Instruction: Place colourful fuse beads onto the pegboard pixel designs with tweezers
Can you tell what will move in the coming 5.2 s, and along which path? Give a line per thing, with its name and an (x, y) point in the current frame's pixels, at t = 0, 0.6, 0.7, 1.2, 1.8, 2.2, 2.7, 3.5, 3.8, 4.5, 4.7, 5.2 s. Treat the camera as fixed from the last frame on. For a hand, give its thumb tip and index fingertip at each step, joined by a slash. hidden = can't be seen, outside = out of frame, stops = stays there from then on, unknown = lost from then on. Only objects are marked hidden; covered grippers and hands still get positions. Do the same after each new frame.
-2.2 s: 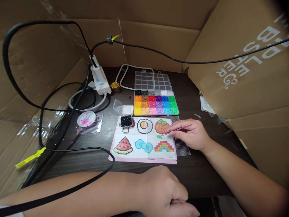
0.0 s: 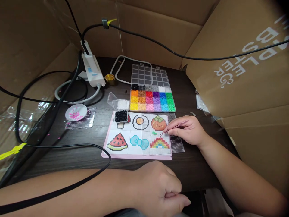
pink tweezers: (174, 127) (176, 124) (179, 117) (188, 100) (185, 108) (172, 124) (170, 125) (188, 103) (188, 104) (181, 107) (170, 124) (169, 124)
left hand: (187, 204)/(163, 200) (184, 194)/(188, 183) (184, 193)/(187, 182) (178, 174)/(181, 142) (163, 173)/(159, 119) (160, 164)/(151, 117) (161, 163)/(149, 120) (162, 161)/(150, 119) stops
right hand: (167, 132)/(165, 131) (169, 127)/(168, 126) (172, 118)/(171, 119) (183, 98)/(181, 100) (178, 107)/(175, 109) (164, 129)/(163, 128) (163, 130)/(162, 128) (184, 101)/(183, 103) (181, 101)/(182, 106) (178, 105)/(176, 110) (164, 127)/(162, 126) (162, 129)/(160, 127)

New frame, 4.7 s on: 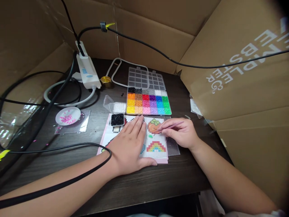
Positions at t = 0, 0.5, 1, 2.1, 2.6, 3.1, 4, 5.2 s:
pink tweezers: (167, 128) (166, 128) (166, 129) (184, 107) (176, 112) (166, 128) (166, 128) (184, 107)
right hand: (161, 131)/(159, 130) (159, 133)/(157, 131) (158, 133)/(156, 132) (178, 105)/(179, 107) (170, 112)/(169, 116) (158, 133)/(157, 132) (159, 132)/(157, 131) (179, 103)/(179, 106)

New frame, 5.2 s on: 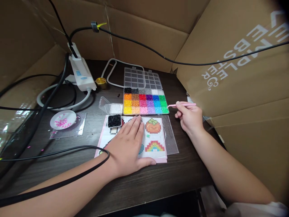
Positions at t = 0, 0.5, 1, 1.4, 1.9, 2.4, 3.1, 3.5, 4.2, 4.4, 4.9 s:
pink tweezers: (181, 105) (164, 127) (164, 126) (163, 126) (163, 126) (163, 127) (164, 126) (177, 107) (172, 111) (172, 111) (176, 110)
right hand: (176, 101)/(176, 104) (157, 132)/(155, 130) (155, 131)/(154, 130) (156, 130)/(154, 129) (156, 131)/(154, 130) (155, 132)/(155, 131) (157, 130)/(156, 129) (171, 106)/(169, 108) (167, 111)/(166, 114) (166, 111)/(165, 114) (170, 108)/(168, 110)

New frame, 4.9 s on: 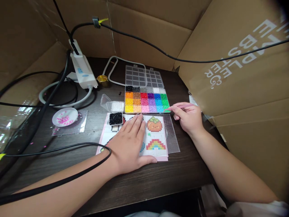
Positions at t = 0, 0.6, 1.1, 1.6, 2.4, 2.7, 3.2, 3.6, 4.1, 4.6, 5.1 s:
pink tweezers: (177, 108) (179, 108) (164, 128) (164, 128) (183, 104) (181, 104) (174, 106) stops
right hand: (171, 106)/(169, 108) (172, 107)/(170, 109) (157, 131)/(155, 131) (157, 132)/(155, 131) (177, 102)/(177, 105) (174, 102)/(173, 104) (168, 105)/(166, 106) stops

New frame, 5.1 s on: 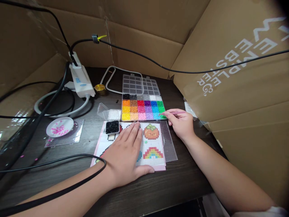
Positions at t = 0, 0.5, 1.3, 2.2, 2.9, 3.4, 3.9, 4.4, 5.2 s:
pink tweezers: (171, 113) (172, 113) (174, 111) (171, 112) (171, 112) (176, 111) (176, 111) (172, 123) (161, 134)
right hand: (164, 112)/(163, 114) (166, 110)/(165, 114) (169, 109)/(166, 111) (164, 111)/(163, 111) (164, 110)/(163, 111) (169, 109)/(168, 110) (168, 109)/(166, 111) (165, 122)/(163, 123) (154, 140)/(152, 138)

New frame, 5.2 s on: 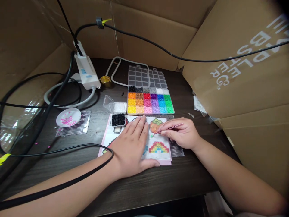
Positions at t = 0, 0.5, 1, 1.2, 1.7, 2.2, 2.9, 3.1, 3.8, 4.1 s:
pink tweezers: (168, 128) (170, 127) (188, 105) (189, 105) (169, 129) (168, 129) (170, 127) (180, 112) (189, 105) (188, 105)
right hand: (160, 133)/(158, 132) (162, 130)/(160, 129) (179, 103)/(177, 106) (182, 102)/(179, 104) (160, 132)/(158, 131) (159, 133)/(157, 133) (162, 129)/(160, 128) (175, 111)/(172, 112) (181, 102)/(180, 105) (181, 102)/(181, 104)

